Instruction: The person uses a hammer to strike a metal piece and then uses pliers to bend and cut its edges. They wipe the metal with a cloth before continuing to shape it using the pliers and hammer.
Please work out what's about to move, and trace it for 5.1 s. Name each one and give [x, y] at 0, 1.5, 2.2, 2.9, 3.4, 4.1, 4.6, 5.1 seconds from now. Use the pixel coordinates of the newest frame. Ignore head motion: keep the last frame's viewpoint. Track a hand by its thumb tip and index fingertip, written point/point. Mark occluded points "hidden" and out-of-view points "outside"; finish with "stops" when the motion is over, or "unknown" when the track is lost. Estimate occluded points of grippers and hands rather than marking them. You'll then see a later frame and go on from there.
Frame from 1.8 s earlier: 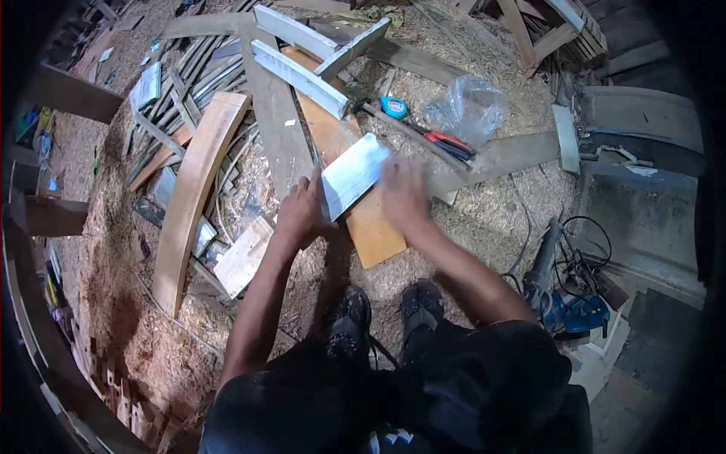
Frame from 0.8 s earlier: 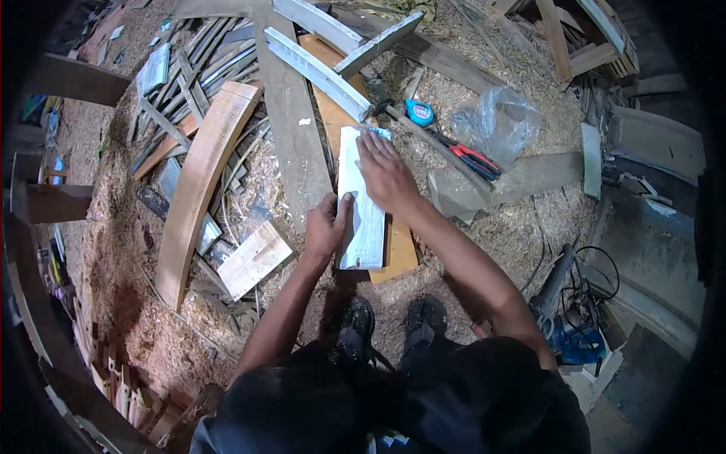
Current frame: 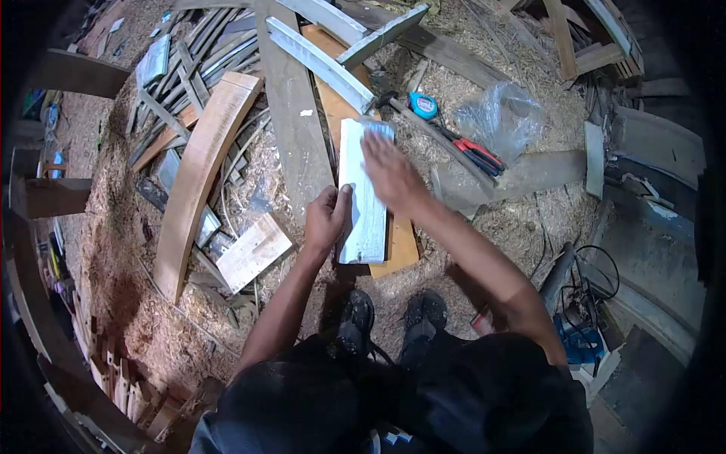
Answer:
short white painted board: [364, 194] [377, 189] [377, 188] [379, 190] [348, 192] [346, 210] stops
wooden-handled hammer: [438, 137] [438, 137] [438, 137] [438, 137] [447, 143] [429, 187] [427, 183] [424, 178]
small sandpaper piece: [378, 134] [397, 126] [405, 134] [461, 292] stops
left hand: [347, 191]/[342, 207] [380, 249]/[342, 197] [380, 250]/[341, 198] [350, 235]/[332, 217] [391, 204]/[367, 159] [353, 207]/[346, 201] [360, 203]/[344, 187] [360, 201]/[343, 192]
right hand: [366, 180]/[362, 156] [385, 142]/[380, 124] [394, 155]/[392, 131] [432, 144]/[433, 124] [457, 157]/[460, 149] [443, 223]/[445, 196] [440, 217]/[443, 187] [431, 222]/[436, 189]

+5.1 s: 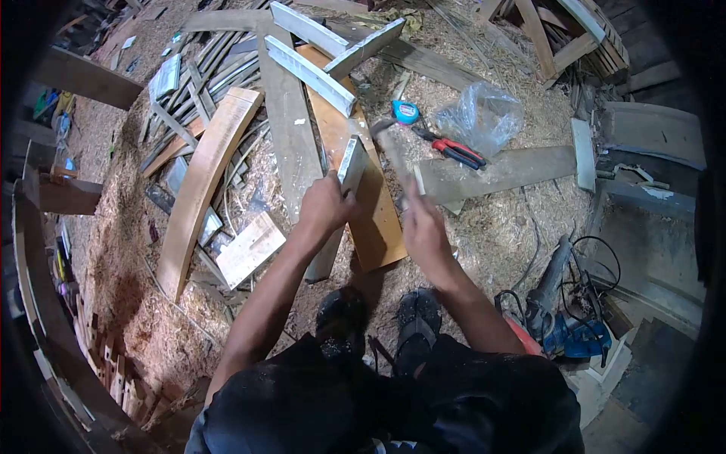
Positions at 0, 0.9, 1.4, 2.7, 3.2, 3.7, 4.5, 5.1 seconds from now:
short white painted board: [339, 204] [348, 204] [349, 204] [366, 206] stops
wooden-handled hammer: [400, 167] [404, 156] [405, 156] [417, 184] [430, 133] [420, 134] [407, 165] [421, 157]
left hand: [346, 196]/[332, 189] [357, 195]/[342, 189] [359, 197]/[344, 187] [378, 189]/[346, 165] [393, 193]/[363, 152] [392, 194]/[364, 154] [392, 194]/[362, 152] [394, 193]/[352, 151]
right hand: [411, 209]/[414, 178] [413, 207]/[419, 171] [415, 210]/[422, 173] [422, 224]/[430, 200] [437, 177]/[446, 144] [436, 174]/[436, 144] [426, 199]/[423, 172] [430, 191]/[432, 161]

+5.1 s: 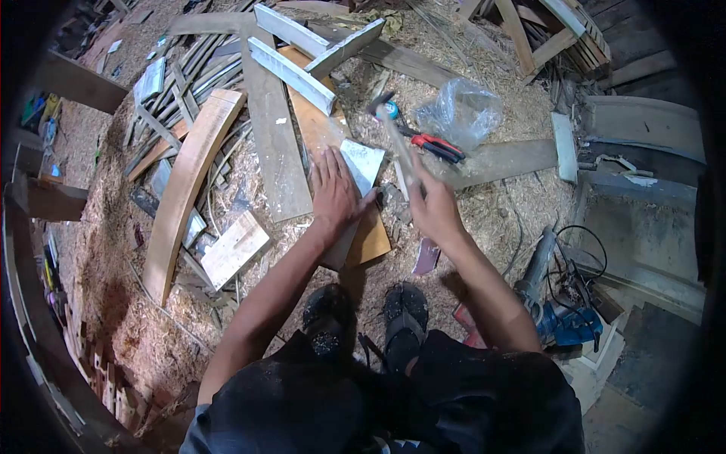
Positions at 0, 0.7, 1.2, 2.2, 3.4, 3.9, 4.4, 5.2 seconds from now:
short white painted board: [352, 202] [335, 203] [323, 204] [337, 227] [323, 221] [332, 221] [328, 234] [308, 217]
wooden-handled hammer: [399, 148] [408, 145] [395, 155] [357, 149] stops
red-and-black-handled pliers: [432, 143] [432, 143] [432, 143] [424, 144] [367, 157] [354, 159] [348, 171] [389, 181]
right hand: [410, 182]/[411, 153] [421, 176]/[417, 146] [407, 183]/[409, 164] [442, 156]/[418, 156] [380, 184]/[382, 161] [372, 177]/[374, 164] [368, 203]/[369, 148] [402, 218]/[362, 175]

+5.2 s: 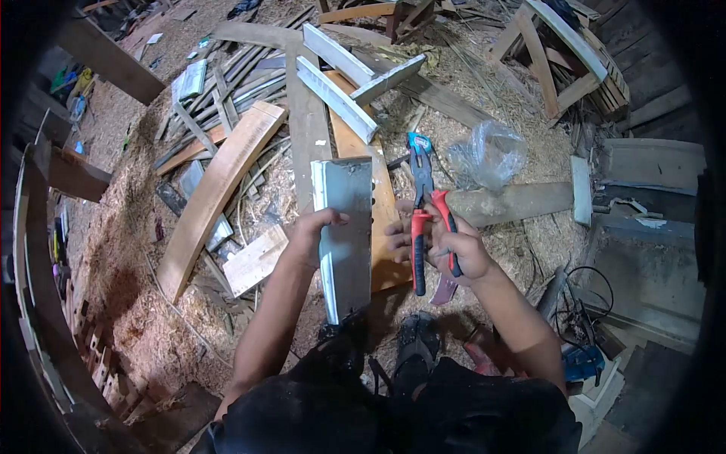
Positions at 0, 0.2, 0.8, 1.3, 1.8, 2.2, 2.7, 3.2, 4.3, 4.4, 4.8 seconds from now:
short white painted board: [344, 238] [343, 240] [361, 249] [360, 246] [373, 211] [384, 210] [343, 188] [371, 198] [371, 196] [373, 191] [369, 185]
red-and-black-handled pliers: [429, 213] [433, 212] [430, 213] [407, 222] [401, 226] [406, 228] [418, 222] [412, 229] [414, 225] [416, 218] [429, 209]
left hand: [332, 219]/[349, 199] [333, 220]/[349, 198] [360, 234]/[366, 212] [361, 231]/[363, 213] [387, 245]/[351, 164] [400, 242]/[355, 159] [390, 258]/[342, 154] [401, 230]/[368, 161] [405, 230]/[367, 158] [405, 223]/[369, 157] [398, 223]/[369, 152]
right hand: [437, 248]/[402, 205] [441, 240]/[400, 200] [413, 227]/[407, 227] [400, 247]/[397, 234] [398, 265]/[401, 229] [406, 259]/[411, 218] [414, 248]/[414, 221] [419, 264]/[417, 214] [417, 254]/[418, 214] [417, 251]/[420, 213] [431, 246]/[435, 206]

